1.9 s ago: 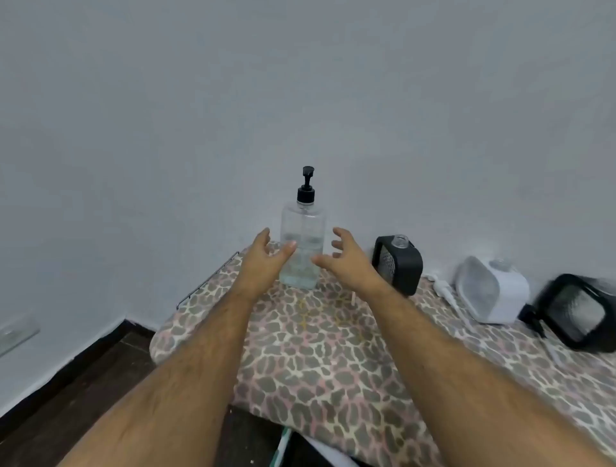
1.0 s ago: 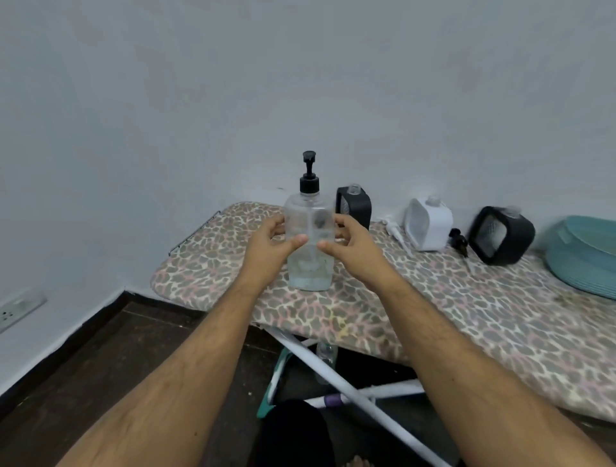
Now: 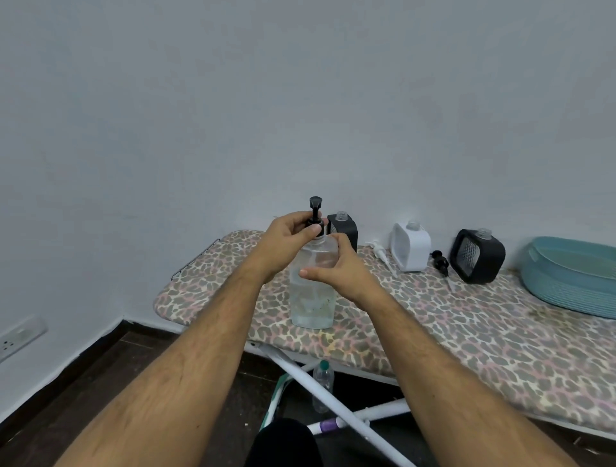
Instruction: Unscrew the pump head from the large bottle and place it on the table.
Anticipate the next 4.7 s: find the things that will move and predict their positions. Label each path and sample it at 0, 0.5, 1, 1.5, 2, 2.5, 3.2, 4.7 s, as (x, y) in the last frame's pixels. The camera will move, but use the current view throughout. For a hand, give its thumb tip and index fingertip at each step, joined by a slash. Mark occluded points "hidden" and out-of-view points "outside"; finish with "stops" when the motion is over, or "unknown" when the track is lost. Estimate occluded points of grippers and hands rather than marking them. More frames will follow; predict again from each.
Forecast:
large clear plastic bottle: (313, 284) (294, 277) (291, 279) (291, 278) stops
black pump head with long tube: (316, 218) (294, 212) (285, 213) (288, 212) (291, 213) (274, 172) (250, 78) (222, 245)
left hand: (316, 229)/(321, 217) (296, 224)/(299, 214) (311, 220)/(284, 209) (307, 224)/(290, 208) (286, 228)/(277, 207) (287, 188)/(281, 176) (269, 106)/(265, 96) (236, 249)/(226, 264)
right hand: (298, 271)/(319, 240) (277, 263)/(303, 232) (272, 264)/(302, 229) (276, 268)/(298, 231) (278, 269)/(300, 234) (278, 270)/(299, 236) stops

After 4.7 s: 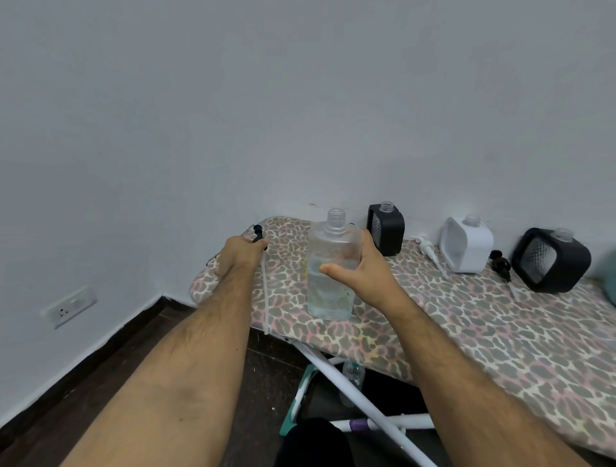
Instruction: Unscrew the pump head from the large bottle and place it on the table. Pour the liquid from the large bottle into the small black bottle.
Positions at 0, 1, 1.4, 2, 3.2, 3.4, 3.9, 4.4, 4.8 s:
black pump head with long tube: (258, 234) (310, 256) stops
small black square bottle: (386, 229) (386, 229) (386, 229) (386, 229) (390, 227) (390, 228) (419, 243) (453, 304) (446, 301)
left hand: (272, 238)/(261, 253) (299, 211)/(314, 222) (340, 242)/(317, 219) (354, 246)/(329, 223) (376, 210)/(379, 214) (380, 212)/(388, 217) (414, 228)/(425, 224) (434, 286)/(446, 283) (427, 298)/(421, 286)
right hand: (322, 267)/(341, 232) (321, 269)/(339, 233) (326, 273)/(342, 235) (377, 254)/(386, 237) (413, 225)/(410, 220) (405, 223)/(392, 220) (433, 240)/(420, 239) (454, 315)/(463, 290) (444, 319)/(462, 290)

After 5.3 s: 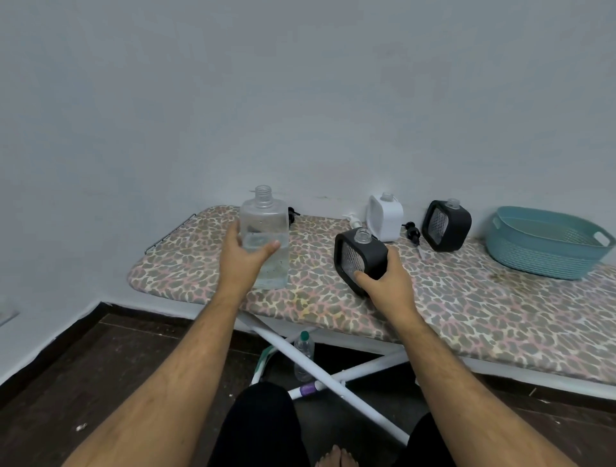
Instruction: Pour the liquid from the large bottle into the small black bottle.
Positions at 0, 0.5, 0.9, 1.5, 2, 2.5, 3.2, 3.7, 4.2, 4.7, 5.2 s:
large clear plastic bottle: (264, 241) (280, 243) (299, 240) (328, 241) (335, 239) (336, 236) (340, 233) stops
small black square bottle: (360, 260) (359, 260) (363, 260) (384, 261) (388, 263) stops
left hand: (280, 243)/(246, 219) (292, 253)/(271, 231) (307, 259)/(284, 230) (321, 257)/(317, 223) (324, 257)/(328, 221) (325, 251)/(331, 216) (326, 246)/(337, 212) stops
right hand: (356, 272)/(372, 248) (348, 274)/(374, 247) (353, 274)/(374, 246) (370, 280)/(391, 255) (373, 281)/(393, 256) (375, 279)/(398, 257) (377, 278)/(401, 259) stops

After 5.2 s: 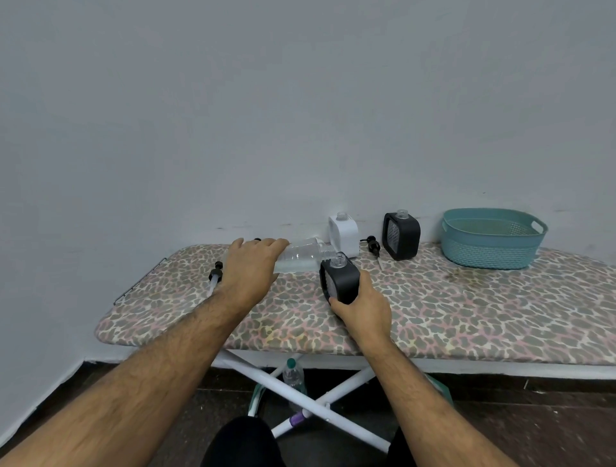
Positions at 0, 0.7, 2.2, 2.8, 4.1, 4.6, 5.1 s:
large clear plastic bottle: (293, 256) (292, 254) (292, 254) (292, 255) (293, 260) (293, 266) (253, 258)
left hand: (279, 270)/(284, 238) (279, 270)/(283, 239) (280, 267)/(285, 238) (279, 265)/(286, 238) (282, 275)/(285, 242) (287, 285)/(282, 251) (264, 269)/(243, 253)

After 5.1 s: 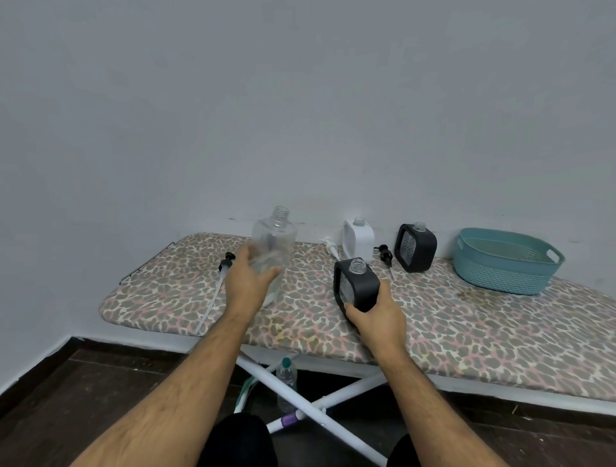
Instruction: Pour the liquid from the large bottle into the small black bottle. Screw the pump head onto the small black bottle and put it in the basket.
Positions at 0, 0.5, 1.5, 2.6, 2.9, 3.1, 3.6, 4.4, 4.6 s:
large clear plastic bottle: (271, 253) (224, 260) stops
small black square bottle: (356, 287) (355, 287) (355, 287) (370, 288) (369, 283) stops
black pump head with short tube: (268, 242) (268, 242) (268, 242) (268, 242) (268, 242) (268, 242) (264, 240) (284, 215) (317, 201)
left hand: (282, 266)/(261, 247) (241, 266)/(220, 251) (244, 270)/(217, 251) (353, 297)/(344, 269) (338, 292)/(329, 272) (305, 298)/(303, 284) (299, 307)/(296, 294) stops
right hand: (345, 304)/(366, 285) (346, 304)/(367, 286) (347, 303)/(367, 288) (380, 306)/(385, 262) (383, 294)/(392, 251) (355, 236)/(369, 221) (270, 234)/(277, 235) (277, 212)/(282, 213) (313, 201)/(318, 204)

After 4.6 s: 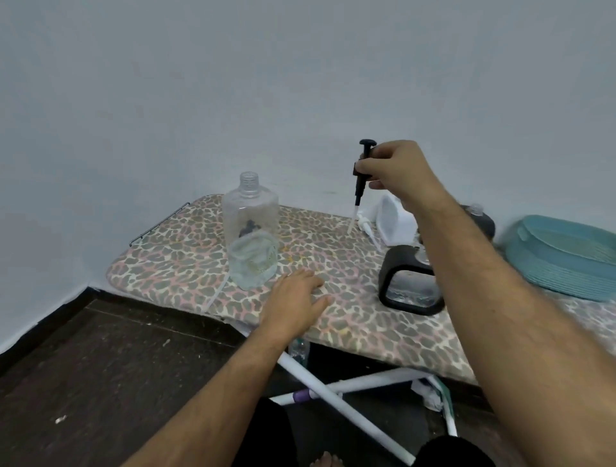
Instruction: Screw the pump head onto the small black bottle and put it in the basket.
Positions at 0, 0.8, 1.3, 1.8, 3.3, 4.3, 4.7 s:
small black square bottle: (411, 280) (442, 286) (436, 282) (433, 282) stops
black pump head with short tube: (363, 169) (435, 237) (428, 245) stops
left hand: (333, 295)/(324, 279) (417, 262)/(399, 238) (414, 264)/(398, 244) stops
right hand: (359, 169)/(364, 173) (428, 244)/(428, 239) (423, 254)/(423, 245) (420, 255)/(427, 229) (421, 253)/(435, 220) (417, 258)/(441, 230) (414, 251)/(441, 241)

